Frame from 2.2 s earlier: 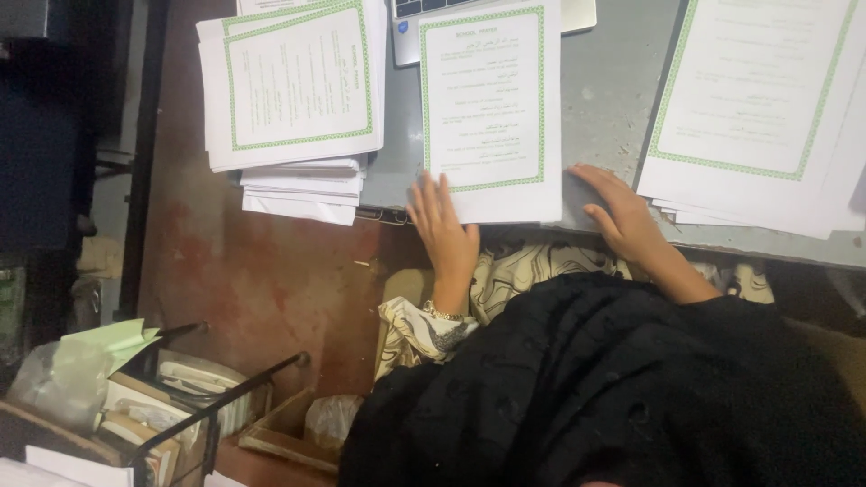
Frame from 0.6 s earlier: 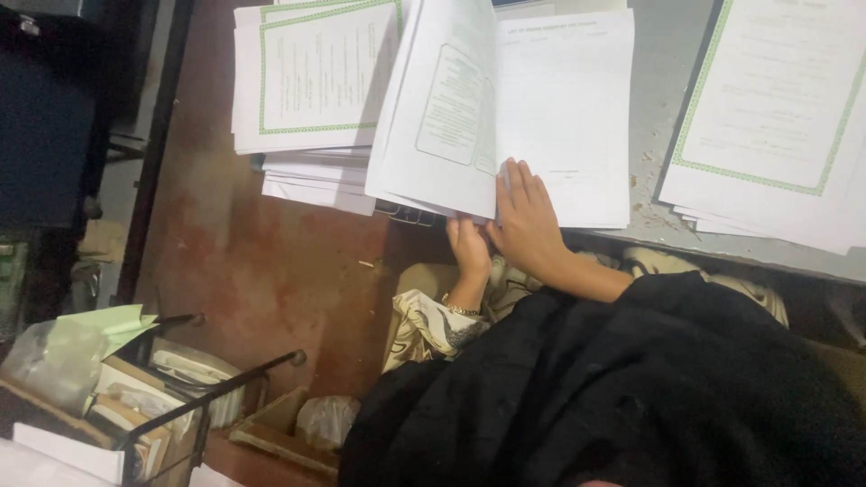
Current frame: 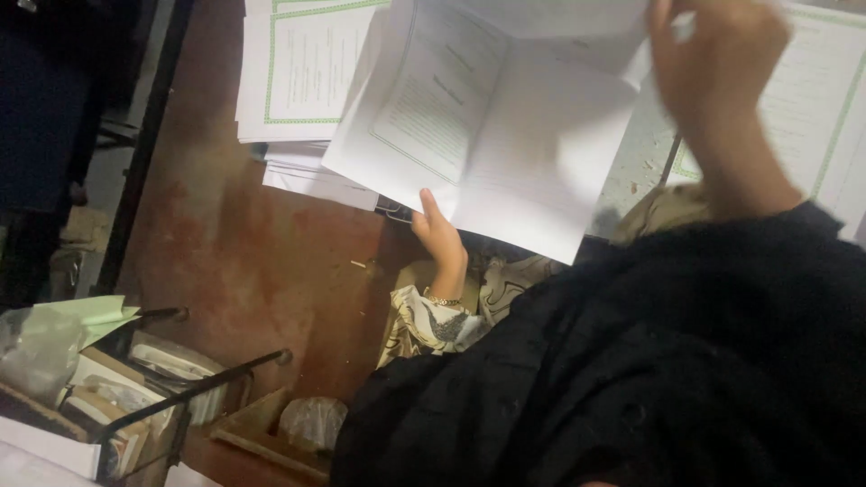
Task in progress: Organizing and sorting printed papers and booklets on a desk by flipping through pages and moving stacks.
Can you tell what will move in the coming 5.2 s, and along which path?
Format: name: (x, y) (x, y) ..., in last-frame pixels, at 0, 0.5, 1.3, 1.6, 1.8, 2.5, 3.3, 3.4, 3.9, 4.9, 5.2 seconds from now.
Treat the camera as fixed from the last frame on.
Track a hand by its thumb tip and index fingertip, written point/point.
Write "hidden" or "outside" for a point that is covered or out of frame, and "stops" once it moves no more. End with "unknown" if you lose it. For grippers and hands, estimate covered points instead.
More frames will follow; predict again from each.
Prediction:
green-bordered booklet: (487, 124) (487, 122) (522, 141) (552, 137) (561, 154) (693, 129) (801, 132) (801, 132) (729, 155) (634, 233) (647, 139)
stack of green-bordered booklets: (805, 115) (805, 115) (805, 115) (805, 115) (805, 115) (805, 115) (852, 139) (854, 138) (805, 158) (688, 227) (692, 128)
left hand: (422, 195)/(432, 206) (421, 195)/(425, 193) (429, 205)/(436, 197) (492, 205)/(469, 183) (509, 228)/(483, 193) (624, 203)/(613, 179) (737, 181)/(732, 184) (734, 185)/(731, 183) (668, 223)/(662, 228) (535, 222)/(528, 205) (494, 171)/(490, 166)

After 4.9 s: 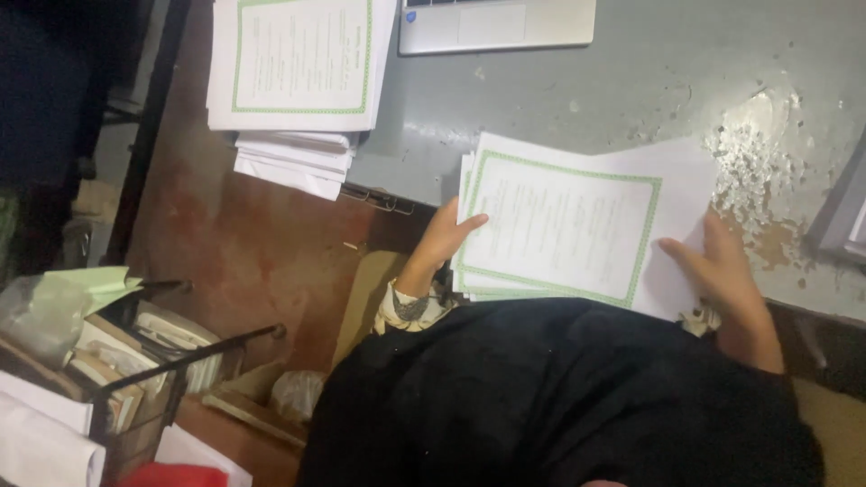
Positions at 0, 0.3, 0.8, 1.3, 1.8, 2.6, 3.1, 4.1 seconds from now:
green-bordered booklet: (579, 230) (586, 137) (561, 176) (559, 166) (561, 150) (560, 165) (565, 162) (589, 192)
stack of green-bordered booklets: (579, 233) (592, 137) (579, 172) (572, 164) (573, 148) (570, 163) (573, 161) (587, 193)
left hand: (486, 215)/(485, 197) (438, 164)/(438, 159) (445, 176)/(429, 137) (454, 167)/(441, 174) (449, 169)/(443, 154) (456, 164)/(443, 168) (459, 157)/(447, 155) (491, 210)/(496, 192)
right hand: (665, 239)/(677, 212) (667, 178)/(683, 161) (649, 183)/(699, 125) (625, 171)/(641, 166) (615, 175)/(632, 171) (606, 178)/(623, 174) (616, 181)/(627, 179) (676, 256)/(680, 254)

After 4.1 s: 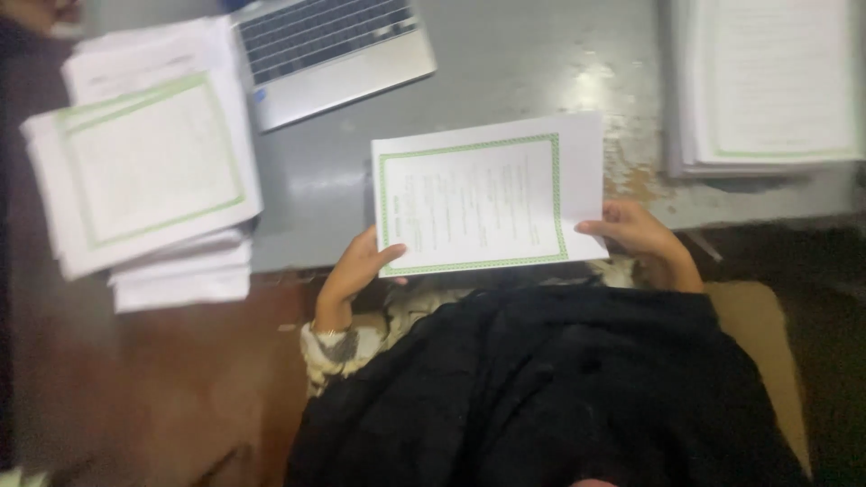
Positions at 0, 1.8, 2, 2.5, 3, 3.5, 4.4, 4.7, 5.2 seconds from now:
stack of green-bordered booklets: (487, 196) hidden hidden hidden hidden hidden (666, 107) stops
second stack of green-bordered booklets: (146, 169) (146, 169) (146, 169) (145, 172) (150, 173) (147, 157) (389, 145) (434, 174) (476, 181)
left hand: (409, 245)/(407, 226) (272, 220)/(262, 211) (234, 223)/(200, 227) (223, 219)/(203, 218) (232, 218)/(209, 215) (203, 221)/(121, 232) (322, 210)/(320, 191) (393, 199)/(388, 207) (376, 209)/(376, 194)
right hand: (579, 224)/(581, 221) (590, 140)/(607, 113) (401, 177)/(385, 157) (200, 102)/(196, 56) (204, 110)/(181, 81) (230, 136)/(218, 126) (583, 191)/(503, 186) (489, 203)/(498, 169) (548, 194)/(553, 171)

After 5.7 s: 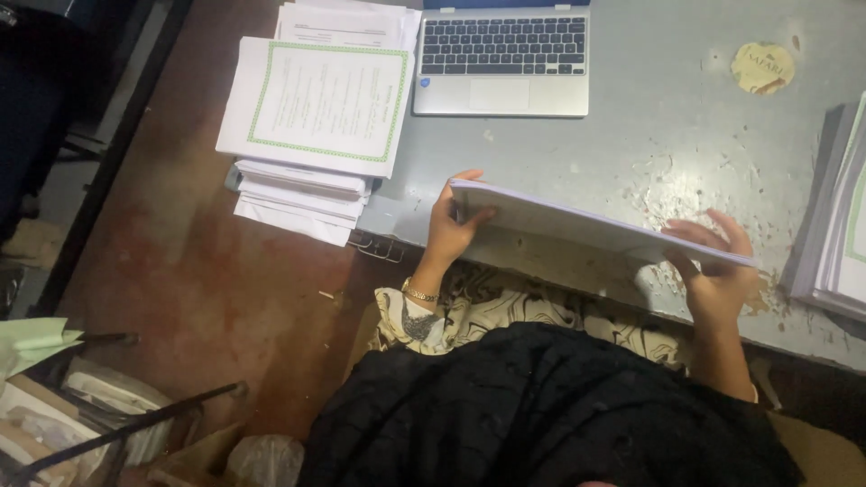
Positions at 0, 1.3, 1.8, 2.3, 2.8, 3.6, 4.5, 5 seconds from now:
second stack of green-bordered booklets: (595, 230) (592, 203) (593, 186) (568, 205) (545, 181) (520, 167) stops
left hand: (495, 210)/(481, 178) (492, 212)/(476, 196) (495, 209)/(467, 186) (507, 216)/(503, 253) (506, 215)/(512, 225) (517, 221)/(502, 190) stops
right hand: (665, 251)/(701, 214) (636, 256)/(647, 243) (623, 254)/(638, 252) (604, 273)/(618, 277) (479, 212)/(483, 171) (485, 184)/(473, 172) (477, 191)/(477, 173) (492, 183)/(478, 164)

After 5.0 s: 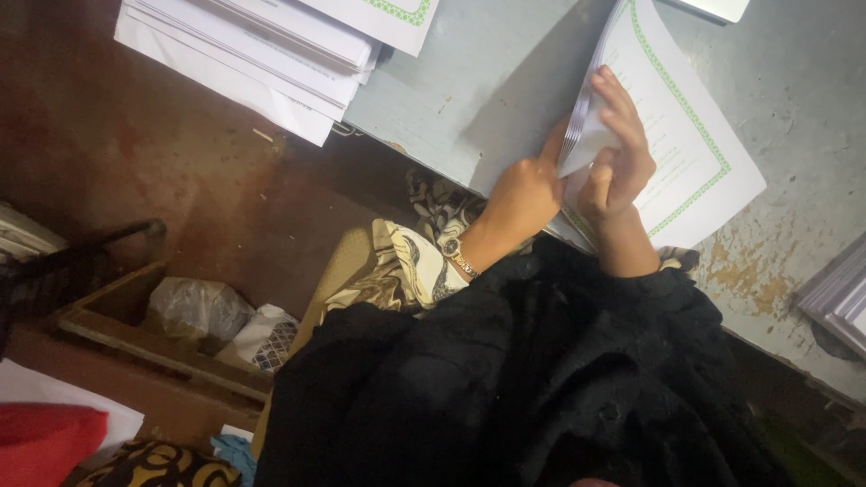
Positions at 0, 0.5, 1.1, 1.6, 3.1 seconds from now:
left hand: (574, 172)/(568, 115) (571, 170)/(569, 114) (576, 168)/(569, 112) (579, 168)/(572, 120) (569, 177)/(572, 142)
right hand: (606, 153)/(594, 110) (573, 149)/(577, 115) (587, 150)/(582, 115) (594, 143)/(588, 113) (574, 145)/(643, 108)

